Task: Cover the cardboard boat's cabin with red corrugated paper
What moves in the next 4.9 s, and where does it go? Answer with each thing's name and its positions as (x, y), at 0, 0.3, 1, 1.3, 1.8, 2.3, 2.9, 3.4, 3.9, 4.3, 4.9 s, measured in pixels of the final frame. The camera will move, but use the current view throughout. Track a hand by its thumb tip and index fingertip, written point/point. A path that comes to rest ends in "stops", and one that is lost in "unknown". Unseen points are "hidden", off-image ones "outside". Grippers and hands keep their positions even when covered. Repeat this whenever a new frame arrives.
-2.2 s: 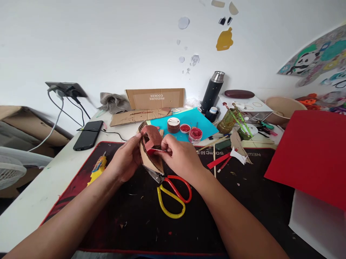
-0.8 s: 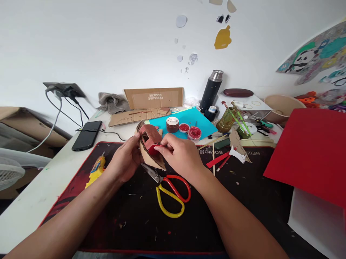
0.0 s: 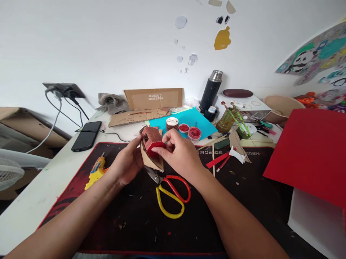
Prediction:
cardboard boat with reddish-brown cabin: (151, 147) (151, 147) (150, 147) (150, 145) (150, 144) (150, 144) (149, 145) (149, 143) (143, 138) (145, 141) (146, 142)
small red paper piece with white back: (155, 148) (154, 149) (155, 149) (157, 147) (158, 148) (158, 148) (157, 150) (157, 152) (149, 143) stops
left hand: (143, 136)/(155, 134) (143, 137)/(155, 136) (143, 137)/(154, 138) (142, 137)/(153, 135) (144, 135)/(149, 136) (145, 135)/(149, 136) (144, 135)/(152, 133) (160, 150)/(151, 133) (149, 139)/(147, 133) (146, 138)/(148, 138) (146, 138)/(152, 138)
right hand: (153, 148)/(164, 144) (155, 145)/(165, 145) (154, 146)/(164, 143) (153, 151)/(162, 142) (154, 153)/(162, 142) (154, 154)/(162, 142) (153, 154)/(161, 142) (153, 153)/(161, 144) (152, 149)/(160, 140) (159, 140)/(162, 144) (158, 142)/(162, 146)

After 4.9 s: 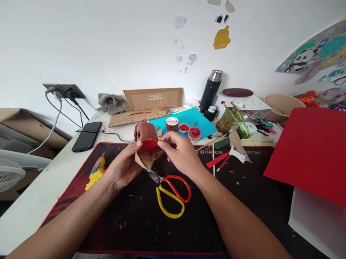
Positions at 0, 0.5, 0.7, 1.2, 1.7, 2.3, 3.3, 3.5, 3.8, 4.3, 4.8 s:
cardboard boat with reddish-brown cabin: (146, 142) (145, 143) (145, 142) (147, 142) (147, 142) (143, 142) (137, 138) (124, 132) (126, 133) (124, 133) (114, 128)
small red paper piece with white back: (149, 145) (148, 146) (148, 145) (154, 147) (157, 150) (148, 145) (153, 140) (161, 141) (162, 143) (159, 152) (158, 155)
left hand: (146, 138)/(152, 138) (145, 138)/(148, 138) (144, 138)/(148, 138) (151, 142)/(150, 134) (158, 147)/(148, 131) (148, 138)/(148, 134) (138, 132)/(139, 130) (120, 124)/(123, 123) (121, 127)/(125, 125) (119, 126)/(123, 124) (107, 122)/(112, 119)
right hand: (158, 142)/(162, 146) (157, 142)/(161, 146) (157, 142)/(161, 145) (156, 151)/(160, 143) (157, 153)/(160, 142) (158, 143)/(160, 144) (161, 140)/(164, 142) (166, 140)/(169, 143) (170, 144)/(169, 145) (167, 156)/(166, 158) (158, 156)/(158, 158)

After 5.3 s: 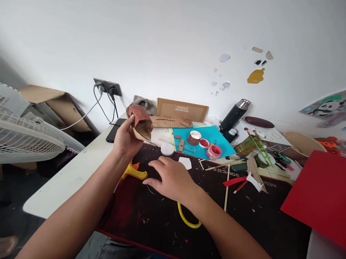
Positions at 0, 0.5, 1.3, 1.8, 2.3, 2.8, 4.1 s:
cardboard boat with reddish-brown cabin: (140, 122) (132, 117) (146, 125) (152, 131) (155, 132) (159, 136) (157, 132)
yellow hot glue gun: (131, 171) (128, 170) (193, 139) (190, 146) (200, 142) (201, 142) (188, 149)
left hand: (134, 115)/(139, 114) (124, 110)/(128, 108) (140, 119)/(145, 116) (147, 120)/(155, 122) (152, 121)/(158, 123) (157, 125)/(162, 128) (155, 120)/(160, 126)
right hand: (143, 180)/(149, 165) (128, 178)/(134, 169) (196, 138)/(191, 151) (196, 142)/(182, 151) (201, 138)/(189, 148) (203, 135)/(193, 144) (187, 145)/(180, 159)

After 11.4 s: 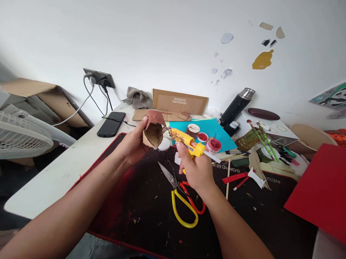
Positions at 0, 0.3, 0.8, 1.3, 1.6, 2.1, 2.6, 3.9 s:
cardboard boat with reddish-brown cabin: (154, 129) (155, 130) (156, 130) (157, 131) (157, 132) stops
left hand: (150, 116)/(160, 121) (150, 117)/(160, 123) (152, 118)/(161, 124) (152, 119)/(161, 125) (154, 119)/(162, 126) (155, 120)/(163, 127) stops
right hand: (177, 142)/(171, 150) (177, 142)/(174, 154) (178, 142)/(174, 155) (177, 142)/(176, 157) (176, 143)/(172, 153) (175, 144)/(171, 152) (173, 144)/(169, 151) (174, 146)/(172, 159)

